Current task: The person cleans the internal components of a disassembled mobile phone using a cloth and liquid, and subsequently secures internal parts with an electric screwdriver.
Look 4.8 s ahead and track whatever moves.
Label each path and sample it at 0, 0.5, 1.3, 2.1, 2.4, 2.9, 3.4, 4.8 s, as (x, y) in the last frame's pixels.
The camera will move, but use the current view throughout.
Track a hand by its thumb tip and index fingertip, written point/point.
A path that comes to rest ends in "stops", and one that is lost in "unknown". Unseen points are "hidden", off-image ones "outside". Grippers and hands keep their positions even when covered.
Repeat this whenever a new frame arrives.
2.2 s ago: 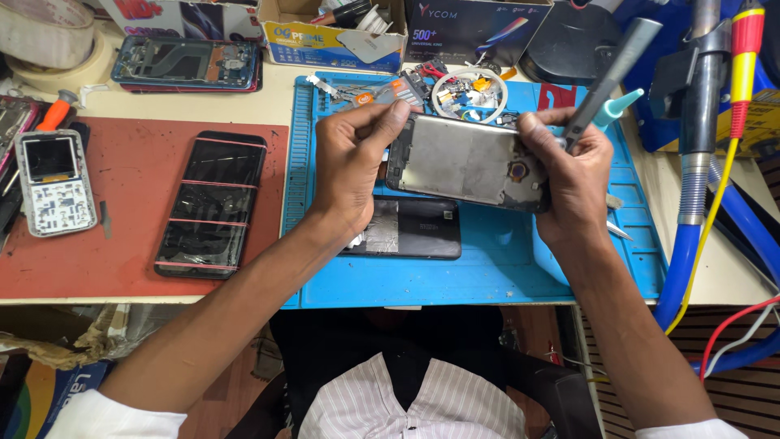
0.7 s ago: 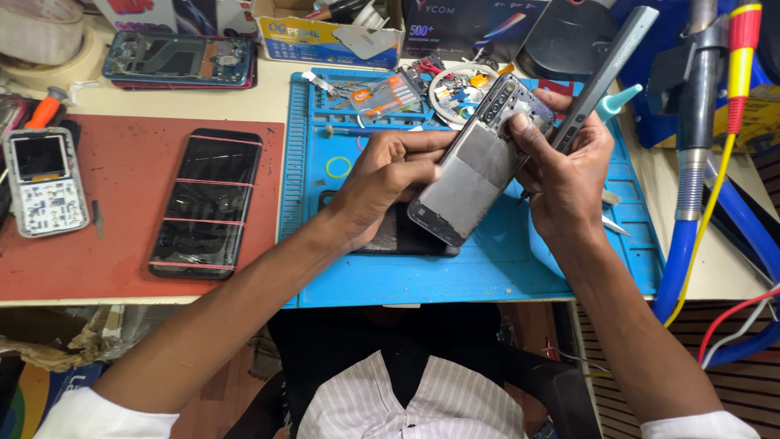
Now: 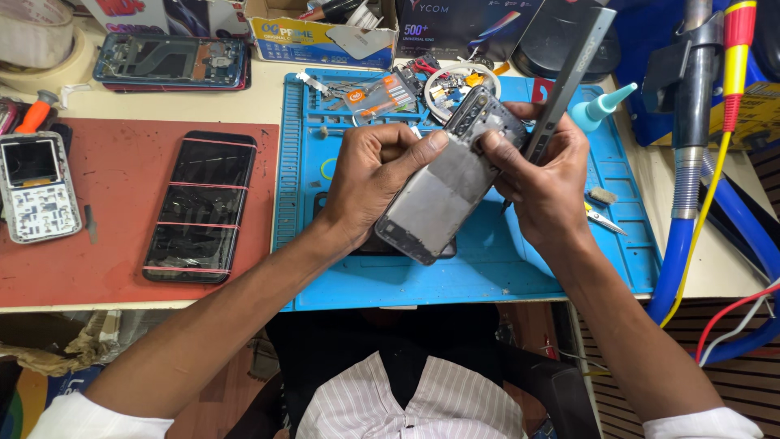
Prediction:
opened smartphone with silver inner plate: (448, 177) (429, 211) (410, 199) (410, 182) (407, 177) (401, 189) stops
grey utility knife: (568, 90) (522, 108) (483, 155) (505, 172) stops
teal squeeze bottle: (583, 119) (583, 119) (583, 119) (529, 86) (475, 80) (476, 117) (475, 135) (436, 191)
left hand: (439, 142)/(433, 168) (430, 122)/(413, 188) (401, 113)/(454, 144) (400, 113)/(458, 130) (392, 105)/(449, 116) (408, 111)/(452, 132) (379, 97)/(458, 130) (399, 107)/(446, 128)
right hand: (491, 136)/(507, 112) (451, 173)/(471, 136) (504, 170)/(495, 138) (511, 102)/(533, 59) (450, 96)/(465, 51) (461, 138)/(469, 84) (457, 162)/(459, 103) (433, 212)/(424, 168)

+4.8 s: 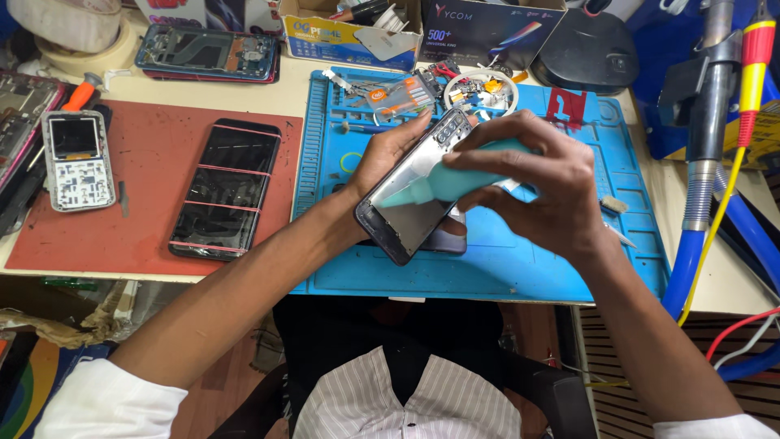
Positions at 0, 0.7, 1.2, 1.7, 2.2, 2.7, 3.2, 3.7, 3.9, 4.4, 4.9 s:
opened smartphone with silver inner plate: (417, 187) (417, 187) (424, 192) (423, 185) (420, 176) (422, 166) (425, 168) (419, 166) (422, 168) (423, 171) (425, 177)
teal squeeze bottle: (463, 178) (473, 152) (519, 116) (552, 114) (539, 161) (583, 91) (589, 131) stops
small white cloth: (500, 178) (500, 178) (500, 178) (500, 178) (500, 178) (500, 178) (500, 178) (492, 181) (509, 171) (498, 213) (413, 204)
left hand: (425, 106)/(468, 128) (413, 101)/(483, 129) (412, 102)/(487, 140) (408, 97)/(482, 121) (403, 94)/(476, 114) (393, 89)/(474, 107) (385, 87)/(474, 112) (374, 84)/(466, 100) (379, 84)/(468, 105) (379, 88)/(465, 113) (392, 89)/(470, 125)
right hand: (455, 204)/(451, 160) (462, 179)/(458, 132) (504, 136)/(509, 92) (539, 131)/(544, 94) (525, 183)/(528, 136) (591, 103)/(600, 70) (559, 146)/(588, 115) (530, 188)/(509, 174) (517, 169)/(511, 149) (498, 191)/(501, 177) (427, 213)/(407, 198)

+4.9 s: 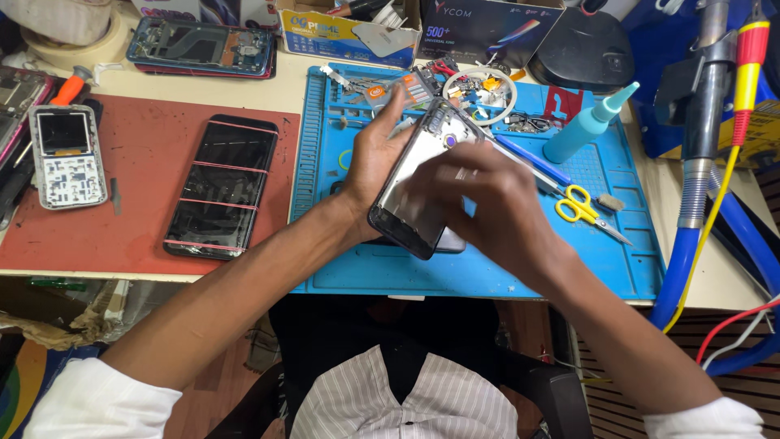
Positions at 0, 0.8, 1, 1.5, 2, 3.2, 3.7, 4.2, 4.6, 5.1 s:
opened smartphone with silver inner plate: (424, 174) (420, 188) (431, 169) (426, 179) (424, 178) (435, 182) (432, 177) (437, 176) (437, 188) (448, 183)
small white cloth: (414, 201) (412, 206) (412, 207) (410, 210) (409, 187) (431, 173) (441, 198) (461, 168) (478, 143) (501, 109)
left hand: (392, 85)/(470, 123) (436, 115)/(464, 145) (431, 122)/(464, 141) (436, 117)/(466, 137) (437, 116)/(460, 142) (444, 117)/(472, 148) (433, 124)/(465, 144) (440, 130)/(467, 149) (445, 121)/(485, 143) (466, 162)/(494, 118)
right hand: (427, 211)/(408, 196) (424, 184)/(412, 169) (406, 227)/(387, 214) (423, 228)/(412, 209) (427, 202)/(409, 184) (439, 193)/(423, 169) (425, 232)/(407, 206) (426, 221)/(406, 210) (492, 120)/(495, 106) (509, 118)/(504, 110)

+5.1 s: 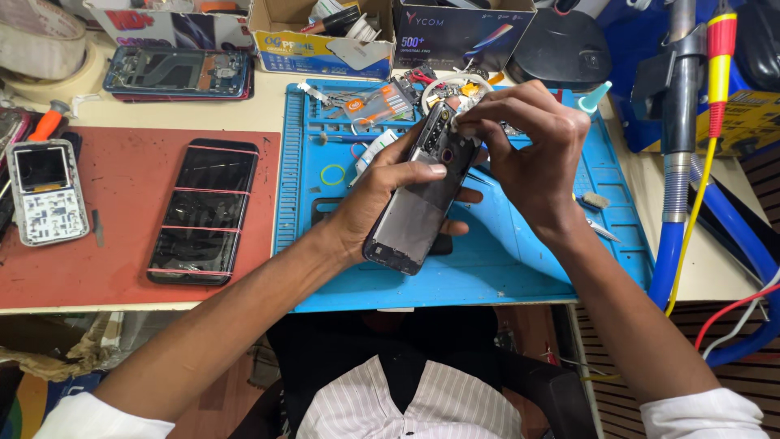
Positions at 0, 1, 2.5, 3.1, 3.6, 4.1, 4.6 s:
opened smartphone with silver inner plate: (422, 190) (414, 177) (379, 155) (390, 158) (387, 159) (374, 149) (379, 150)
small white cloth: (461, 118) (458, 138) (416, 221) (392, 239) (412, 221) (430, 206) (472, 135)
left hand: (436, 169)/(462, 124) (426, 148)/(434, 98) (376, 117)/(361, 61) (388, 122)/(381, 68) (387, 121)/(373, 66) (364, 115)/(350, 61) (371, 115)/(353, 57)
right hand: (477, 122)/(470, 116) (484, 129)/(469, 124) (430, 218)/(422, 212) (423, 249)/(391, 238) (410, 252)/(379, 240) (465, 205)/(434, 202) (413, 212)/(414, 141)

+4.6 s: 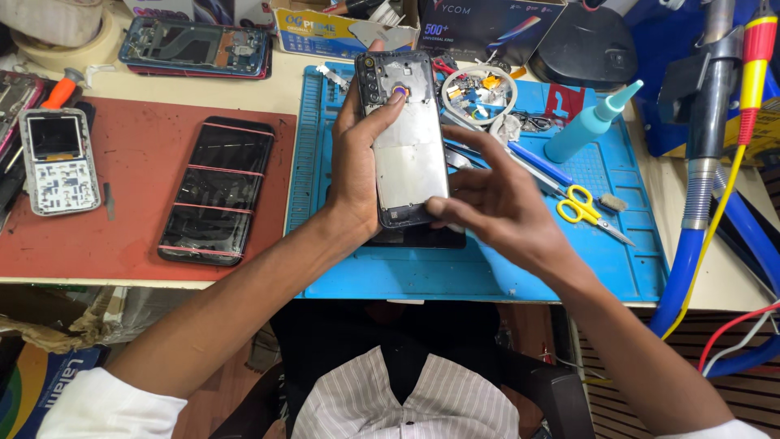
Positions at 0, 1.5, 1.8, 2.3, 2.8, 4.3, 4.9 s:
right hand: (435, 205)/(440, 132) (400, 226)/(447, 159) (412, 223)/(453, 159) (406, 229)/(453, 165) (405, 230)/(459, 170) (412, 221)/(465, 166) (412, 226)/(462, 161)

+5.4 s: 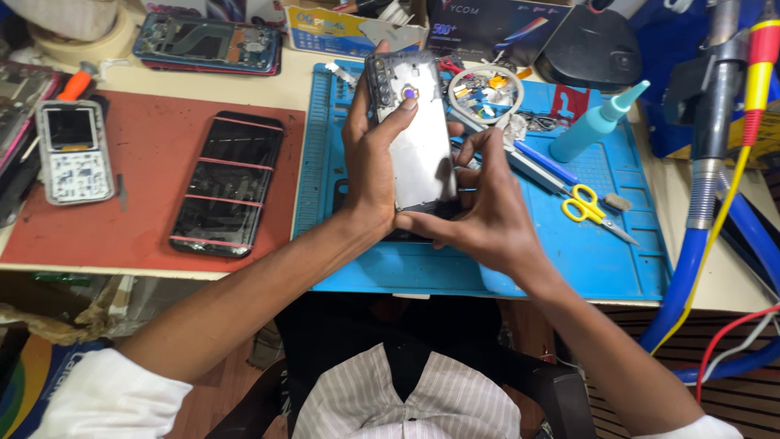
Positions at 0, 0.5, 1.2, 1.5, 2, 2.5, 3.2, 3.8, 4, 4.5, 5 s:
opened smartphone with silver inner plate: (412, 138) (416, 144) (415, 134) (406, 124) (411, 120) (417, 123) (412, 136) (396, 126) (392, 123) (393, 126) (400, 128)
left hand: (412, 106)/(393, 44) (416, 110)/(397, 48) (412, 100)/(388, 41) (397, 85)/(377, 36) (405, 82)/(438, 92) (416, 83)/(453, 105) (410, 100)/(445, 117) (382, 83)/(422, 81) (382, 77)/(426, 86) (396, 86)/(414, 91) (404, 87)/(425, 92)
right hand: (404, 220)/(464, 161) (406, 222)/(464, 163) (416, 218)/(465, 155) (410, 213)/(450, 133) (438, 209)/(461, 144) (426, 213)/(466, 150) (435, 223)/(463, 158) (432, 223)/(423, 159) (439, 208)/(436, 176) (430, 218)/(428, 209) (443, 208)/(444, 189)

